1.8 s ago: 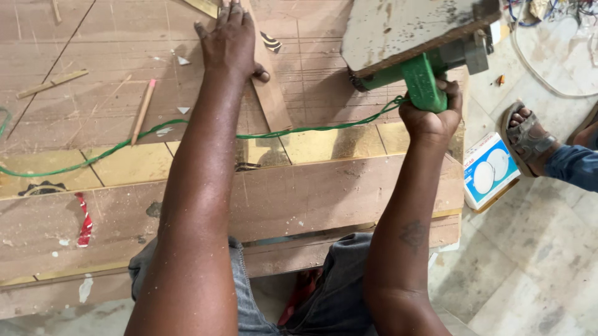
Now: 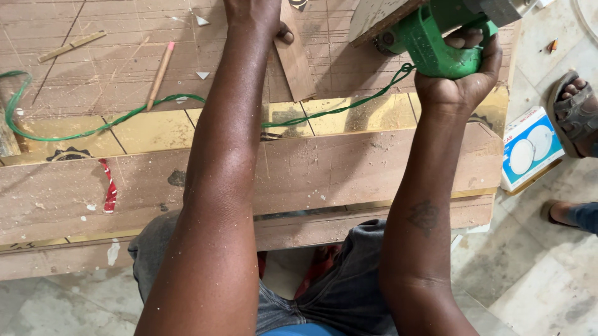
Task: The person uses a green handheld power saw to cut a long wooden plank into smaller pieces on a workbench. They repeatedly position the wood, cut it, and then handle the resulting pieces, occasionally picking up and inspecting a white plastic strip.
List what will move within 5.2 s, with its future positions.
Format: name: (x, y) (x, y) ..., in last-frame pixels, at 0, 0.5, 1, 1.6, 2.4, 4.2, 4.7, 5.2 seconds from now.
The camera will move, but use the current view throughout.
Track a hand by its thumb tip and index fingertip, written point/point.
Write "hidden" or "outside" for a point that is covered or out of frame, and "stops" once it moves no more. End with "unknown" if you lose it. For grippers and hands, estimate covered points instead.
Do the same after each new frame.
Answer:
green power saw with white base plate: (439, 28) (440, 24) (447, 20) outside outside (425, 24) stops
right hand: (498, 36)/(488, 34) (503, 40)/(497, 38) (507, 36)/(503, 38) (498, 36)/(493, 30) (497, 43)/(496, 43) (305, 14)/outside (299, 34)/(286, 12) (299, 21)/outside

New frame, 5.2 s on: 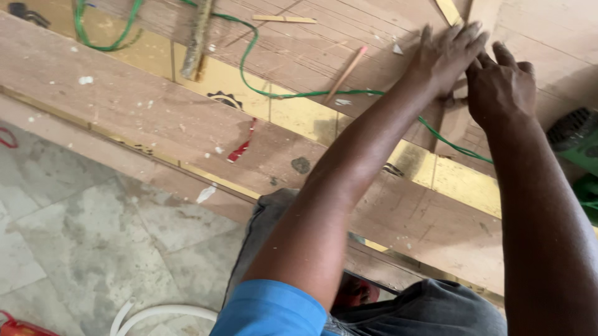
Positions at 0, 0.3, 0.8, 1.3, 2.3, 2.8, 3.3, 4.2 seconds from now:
wooden-handled hammer: (199, 33) (199, 33) (203, 6) (119, 60) (156, 106) (156, 106) (156, 106) (121, 67)
green twisted power cord: (341, 92) (341, 92) (341, 92) (341, 92) (341, 92) (279, 98) (313, 102) (313, 102)
left hand: (451, 74)/(484, 30) (326, 40)/outside (203, 38)/(179, 16) (138, 95)/(121, 88) (321, 165)/(324, 146) (259, 90)/(234, 53) (327, 67)/(327, 54) (193, 128)/(172, 109)
right hand: (470, 83)/(463, 52) (470, 95)/(467, 51) (470, 90)/(470, 47) (475, 84)/(470, 42) (469, 63)/(465, 50) (469, 90)/(471, 43) (471, 92)/(473, 47) (475, 94)/(473, 53)

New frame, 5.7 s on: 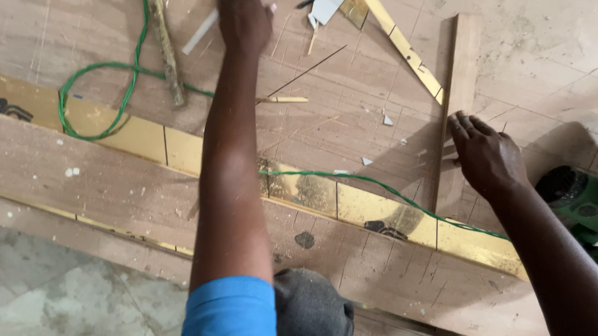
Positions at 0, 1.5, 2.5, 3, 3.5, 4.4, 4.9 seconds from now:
bunch of gold and white laminate scraps: (335, 11) (292, 46) (287, 46) (288, 41) (284, 41) (285, 52) (313, 70)
left hand: (277, 11)/outside (267, 22)/outside (246, 7)/outside (253, 18)/outside (245, 18)/outside (272, 62)/(251, 13) (301, 90)/(273, 43)

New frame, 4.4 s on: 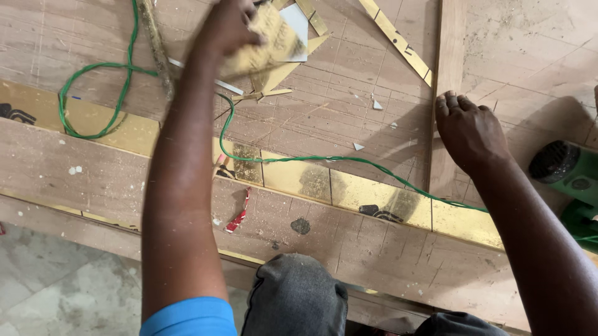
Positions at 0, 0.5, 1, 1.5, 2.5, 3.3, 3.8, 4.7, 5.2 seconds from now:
bunch of gold and white laminate scraps: (269, 45) (298, 60) (301, 64) (306, 65) (295, 26) (328, 50) (334, 46) (354, 67) (270, 18)
left hand: (260, 56)/(236, 10) (291, 82)/(259, 37) (292, 98)/(274, 47) (294, 94)/(281, 48) (289, 17)/outside (321, 68)/(301, 39) (322, 58)/(308, 44) (329, 74)/(334, 53) (274, 1)/outside
right hand: (450, 120)/(444, 95) (449, 118)/(444, 95) (445, 116)/(441, 94) (442, 117)/(438, 96) (442, 116)/(437, 91) (439, 114)/(434, 90) (433, 115)/(430, 94) (436, 112)/(431, 90) (437, 113)/(433, 89)

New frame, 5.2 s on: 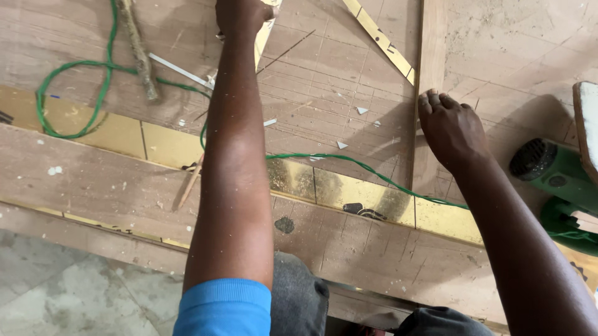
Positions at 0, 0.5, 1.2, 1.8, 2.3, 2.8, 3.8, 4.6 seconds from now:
bunch of gold and white laminate scraps: (263, 23) (303, 38) (392, 71) (490, 227) outside hidden hidden hidden
long white plastic strip: (180, 71) (180, 71) (180, 71) (180, 71) (180, 71) (180, 71) (198, 76) (301, 105)
short white plastic strip: (269, 122) (269, 122) (269, 122) (269, 122) (269, 122) (269, 122) (269, 122) (298, 128)
right hand: (431, 116)/(426, 93) (429, 114)/(423, 91) (438, 98)/(439, 85) (547, 235)/(539, 226) outside (371, 252)/(372, 240) (351, 255)/(348, 241) (306, 129)/(303, 125)

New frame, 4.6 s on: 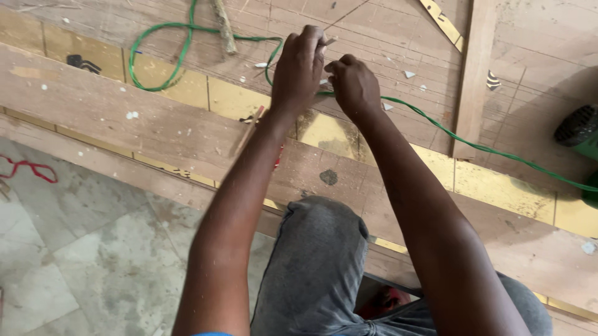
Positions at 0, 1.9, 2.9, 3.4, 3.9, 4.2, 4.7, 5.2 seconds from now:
green power saw with white base plate: (581, 140) (581, 140) (581, 140) (581, 140) outside outside outside outside
left hand: (318, 45)/(317, 38) (376, 105)/(373, 101) (479, 114)/(500, 48) (469, 110)/(492, 54) stops

